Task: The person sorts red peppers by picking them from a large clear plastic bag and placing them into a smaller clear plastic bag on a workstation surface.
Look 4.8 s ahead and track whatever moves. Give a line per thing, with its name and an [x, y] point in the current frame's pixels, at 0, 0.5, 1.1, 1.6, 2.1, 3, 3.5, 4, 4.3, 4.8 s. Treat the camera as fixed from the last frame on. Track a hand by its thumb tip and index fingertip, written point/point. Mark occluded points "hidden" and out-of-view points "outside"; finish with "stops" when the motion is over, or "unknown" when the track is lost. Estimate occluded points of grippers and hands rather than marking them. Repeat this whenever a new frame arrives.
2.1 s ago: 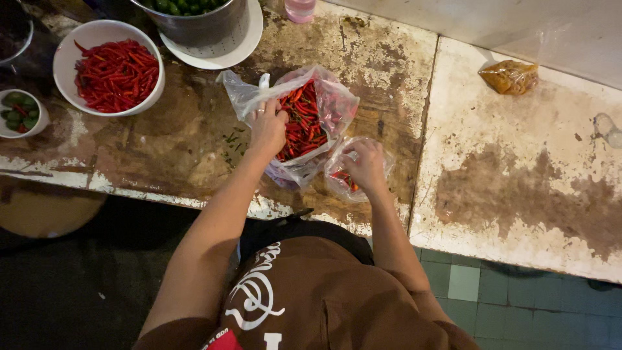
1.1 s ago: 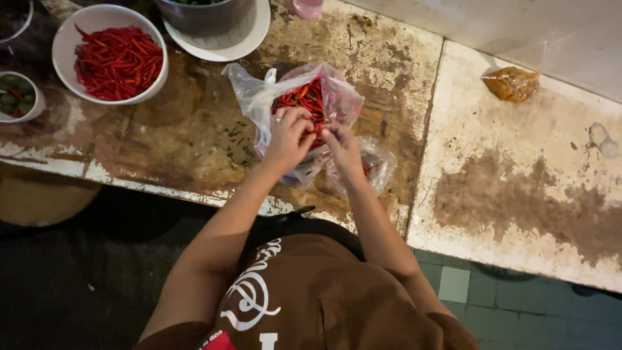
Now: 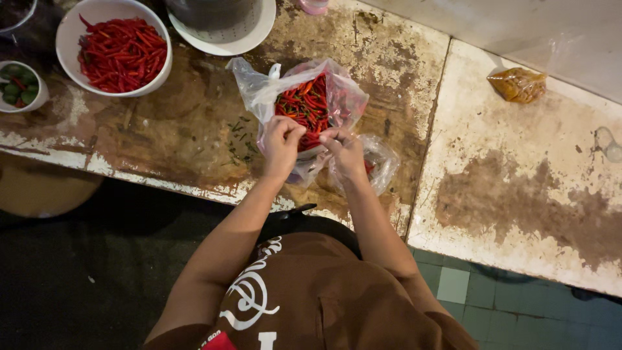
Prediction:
left hand: [302, 130]/[297, 133] [258, 139]/[254, 135] [259, 148]/[249, 138] [280, 115]/[279, 102] [292, 119]/[292, 120] [280, 110]/[284, 102] [291, 113]/[292, 106] [295, 121]/[299, 116] [306, 127]/[303, 126] [305, 128]/[304, 129]
right hand: [324, 139]/[324, 136] [361, 152]/[364, 145] [296, 106]/[296, 97] [306, 114]/[307, 113] [316, 124]/[317, 120] [363, 155]/[364, 148] [326, 138]/[327, 128] [312, 124]/[313, 117] [316, 127]/[318, 120] [317, 132]/[319, 126]

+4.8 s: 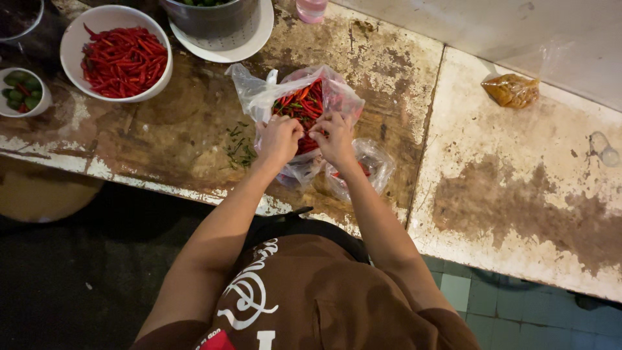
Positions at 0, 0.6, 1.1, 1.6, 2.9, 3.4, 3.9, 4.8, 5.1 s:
red chili pepper: hidden hidden hidden hidden hidden hidden [314, 127] [310, 135] [310, 140]
left hand: [301, 133]/[300, 133] [307, 141]/[306, 140] [306, 132]/[302, 130] [307, 133]/[309, 135] [248, 155]/[242, 156] [310, 133]/[317, 124] [306, 122]/[304, 122] [300, 130]/[300, 132] [301, 133]/[301, 135]
right hand: [313, 136]/[315, 130] [317, 140]/[317, 139] [319, 135]/[319, 133] [318, 140]/[320, 138] [364, 163]/[370, 162] [330, 149]/[328, 140] [320, 138]/[323, 126] [316, 144]/[318, 137] [317, 146]/[320, 141]

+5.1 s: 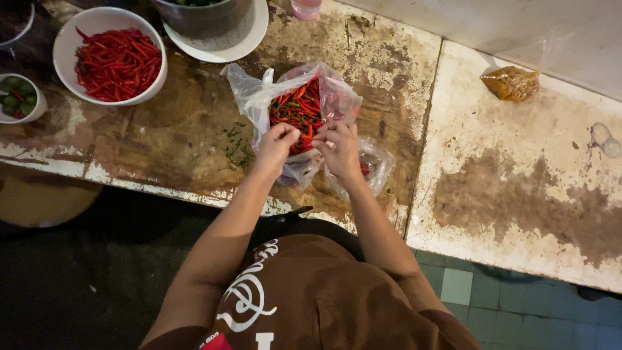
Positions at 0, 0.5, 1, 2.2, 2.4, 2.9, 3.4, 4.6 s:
red chili pepper: [307, 139] [308, 143] [340, 143] hidden hidden hidden hidden hidden
left hand: [298, 132]/[298, 134] [295, 129]/[297, 132] [251, 132]/[249, 130] [244, 136]/[238, 132] [259, 126]/[255, 120] [301, 121]/[296, 113] [300, 130]/[297, 121] [256, 141]/[254, 138]
right hand: [313, 145]/[317, 140] [307, 147]/[312, 143] [342, 151]/[347, 143] [311, 118]/[311, 114] [305, 121]/[308, 117] [305, 128]/[308, 122] [310, 123]/[314, 122] [352, 147]/[351, 146]

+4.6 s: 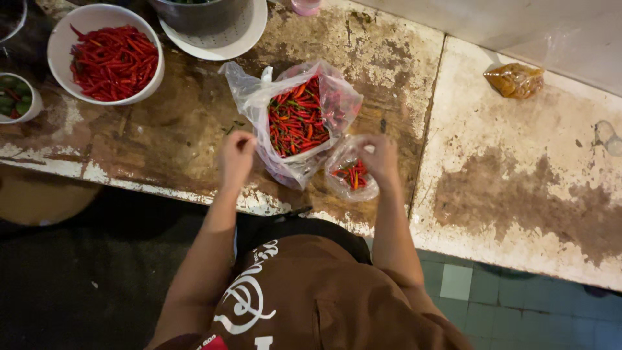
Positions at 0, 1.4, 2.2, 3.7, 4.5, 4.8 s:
red chili pepper: hidden [296, 110] [309, 112] [302, 124] hidden hidden
left hand: [255, 140]/[253, 137] [263, 126]/[258, 119] [288, 125]/[284, 119] [294, 125]/[293, 121] [297, 123]/[298, 122] [310, 135]/[310, 132]
right hand: [353, 146]/[352, 145] [296, 113]/[299, 109] [310, 113]/[313, 110] [305, 129]/[308, 125] [362, 159]/[360, 152] [334, 138]/[333, 129]

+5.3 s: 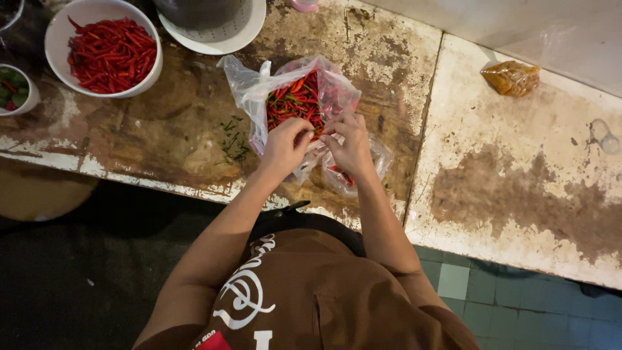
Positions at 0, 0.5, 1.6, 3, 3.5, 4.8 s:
red chili pepper: hidden hidden hidden [296, 116] [353, 135] hidden
left hand: [311, 135]/[309, 130] [309, 141]/[309, 138] [226, 136]/[223, 135] [292, 124]/[291, 121] [236, 133]/[234, 128] [297, 91]/[297, 82]
right hand: [322, 139]/[325, 131] [320, 144]/[318, 143] [309, 101]/[310, 97] [303, 111]/[301, 113] [354, 143]/[355, 139] [316, 103]/[318, 91]

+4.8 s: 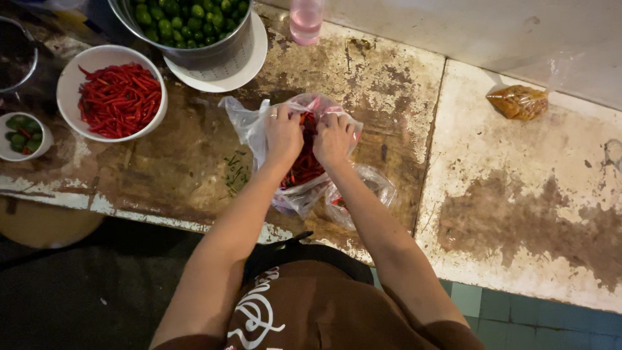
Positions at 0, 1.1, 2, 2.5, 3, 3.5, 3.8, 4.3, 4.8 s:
red chili pepper: hidden [310, 140] [311, 141] [308, 139] [308, 149] [324, 146] [360, 160] hidden hidden
left hand: [299, 126]/[298, 117] [307, 150]/[301, 149] [298, 139]/[295, 140] [298, 138]/[295, 135] [299, 144]/[295, 140] [256, 141]/[250, 138] [226, 178]/[227, 171] [263, 153]/[256, 149] [283, 151]/[284, 142]
right hand: [318, 135]/[320, 124] [312, 145]/[314, 141] [311, 146]/[315, 138] [312, 146]/[312, 139] [310, 154]/[311, 146] [327, 152]/[327, 144] [358, 167]/[361, 158] [372, 181]/[367, 176] [323, 164]/[318, 155]

